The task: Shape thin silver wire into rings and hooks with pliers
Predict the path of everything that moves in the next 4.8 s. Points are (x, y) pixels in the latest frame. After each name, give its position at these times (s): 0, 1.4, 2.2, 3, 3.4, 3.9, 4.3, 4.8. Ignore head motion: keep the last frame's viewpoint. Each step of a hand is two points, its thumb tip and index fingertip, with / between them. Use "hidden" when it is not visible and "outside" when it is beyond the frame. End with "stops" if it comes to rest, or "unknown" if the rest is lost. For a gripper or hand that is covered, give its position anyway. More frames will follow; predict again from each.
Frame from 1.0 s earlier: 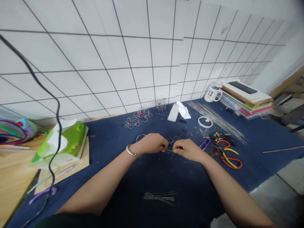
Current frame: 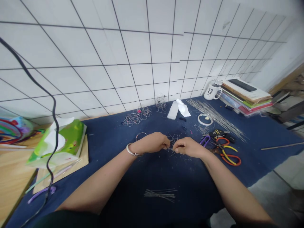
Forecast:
thin silver wire piece: (171, 149) (170, 157) (173, 141) (175, 137) (176, 138) (173, 138) stops
left hand: (166, 146)/(169, 150) (161, 156)/(163, 159) (169, 144)/(167, 147) (172, 141)/(170, 143) (171, 142)/(170, 143) (167, 137)/(170, 139) (169, 136)/(172, 137) (173, 137)/(173, 136)
right hand: (177, 151)/(175, 152) (176, 168)/(176, 169) (176, 147)/(177, 149) (179, 141)/(180, 144) (179, 141)/(179, 143) (179, 142)/(176, 141) (177, 141)/(176, 140) (175, 139)/(176, 139)

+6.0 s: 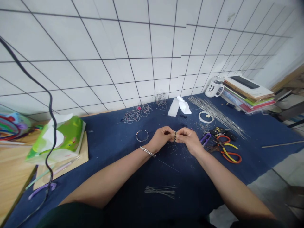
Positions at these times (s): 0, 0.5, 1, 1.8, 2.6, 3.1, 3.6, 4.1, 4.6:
thin silver wire piece: hidden hidden hidden (172, 149) (174, 141) (176, 139) (174, 137) stops
left hand: (176, 135)/(174, 135) (176, 135)/(174, 135) (174, 136)/(174, 136) (168, 149)/(171, 150) (165, 138)/(167, 143) (171, 140)/(170, 143) (168, 135)/(171, 137) (174, 137)/(174, 135) (176, 136)/(174, 135)
right hand: (178, 136)/(178, 135) (177, 136)/(178, 135) (178, 140)/(178, 140) (179, 154)/(179, 154) (179, 147)/(178, 147) (180, 143)/(179, 144) (178, 139)/(177, 139) (177, 137)/(176, 136) (177, 136)/(177, 135)

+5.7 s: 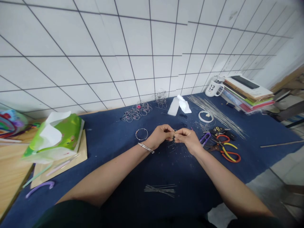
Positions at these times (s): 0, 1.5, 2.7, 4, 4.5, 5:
thin silver wire piece: hidden (168, 156) (170, 162) (177, 135) (177, 134) (175, 133)
left hand: (175, 134)/(174, 133) (169, 149)/(171, 150) (163, 151)/(164, 151) (173, 137)/(171, 139) (171, 134)/(172, 135) (169, 132)/(171, 133)
right hand: (176, 135)/(176, 135) (179, 159)/(179, 160) (180, 166)/(178, 166) (181, 141)/(180, 141) (181, 139)/(181, 140) (180, 137)/(178, 138)

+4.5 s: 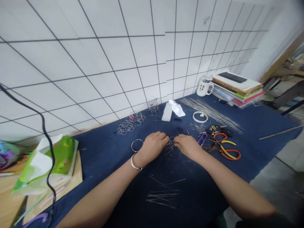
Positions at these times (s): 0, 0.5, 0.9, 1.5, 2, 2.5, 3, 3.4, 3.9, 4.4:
thin silver wire piece: hidden hidden hidden hidden hidden hidden hidden hidden (169, 168) (170, 160)
left hand: (165, 141)/(167, 142) (163, 139)/(166, 139) (164, 138)/(167, 137) (168, 139)/(169, 139) (169, 138)/(170, 139) (170, 139)/(169, 140) (167, 144)/(168, 144) (168, 154)/(168, 155) (166, 158)/(167, 160) (165, 163)/(167, 166)
right hand: (177, 144)/(177, 145) (175, 142)/(174, 143) (174, 142)/(173, 143) (172, 140)/(173, 140) (172, 139)/(172, 140) (171, 140)/(172, 141) (177, 160)/(179, 159) (180, 183)/(182, 182) (183, 165)/(183, 167) (179, 158)/(179, 161)

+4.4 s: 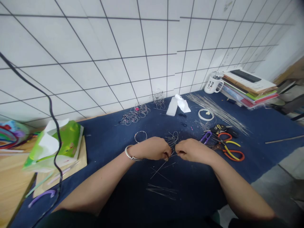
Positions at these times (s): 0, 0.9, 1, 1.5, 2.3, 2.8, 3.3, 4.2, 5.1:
thin silver wire piece: (173, 155) (174, 137) (174, 136) (173, 135) (174, 133) (174, 134) (175, 134) hidden hidden
left hand: (168, 157)/(170, 160) (165, 138)/(167, 140) (164, 138)/(167, 140) (166, 134)/(166, 137) (171, 134)/(173, 134) (172, 135)/(173, 135) (174, 135)/(174, 136) (170, 135)/(171, 134) (170, 135)/(172, 135)
right hand: (183, 154)/(182, 156) (179, 139)/(179, 141) (179, 138)/(178, 140) (179, 137)/(177, 137) (178, 135)/(178, 135) (178, 134)/(178, 134) (178, 134)/(178, 134) (177, 142)/(177, 143) (173, 174)/(174, 174)

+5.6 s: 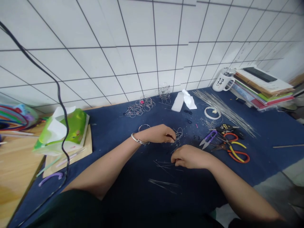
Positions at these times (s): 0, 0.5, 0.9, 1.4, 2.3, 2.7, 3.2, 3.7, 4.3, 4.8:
thin silver wire piece: (168, 164) (173, 152) (176, 141) (179, 134) (181, 132) (179, 131) (179, 129) (179, 131) (179, 132) hidden
left hand: (173, 142)/(176, 143) (170, 152)/(171, 152) (171, 141)/(175, 145) (172, 135)/(172, 137) (175, 134)/(174, 135) (171, 129)/(174, 130) (175, 129)/(178, 130) (179, 130)/(179, 131) (179, 131)/(179, 131) (176, 129)/(177, 128)
right hand: (177, 165)/(174, 166) (181, 158)/(179, 160) (183, 141)/(181, 144) (184, 137)/(185, 139) (186, 135)/(186, 138) (184, 134)/(183, 135) (183, 132)/(182, 132) (182, 131)/(182, 131) (182, 132)/(182, 132) (184, 136)/(182, 135)

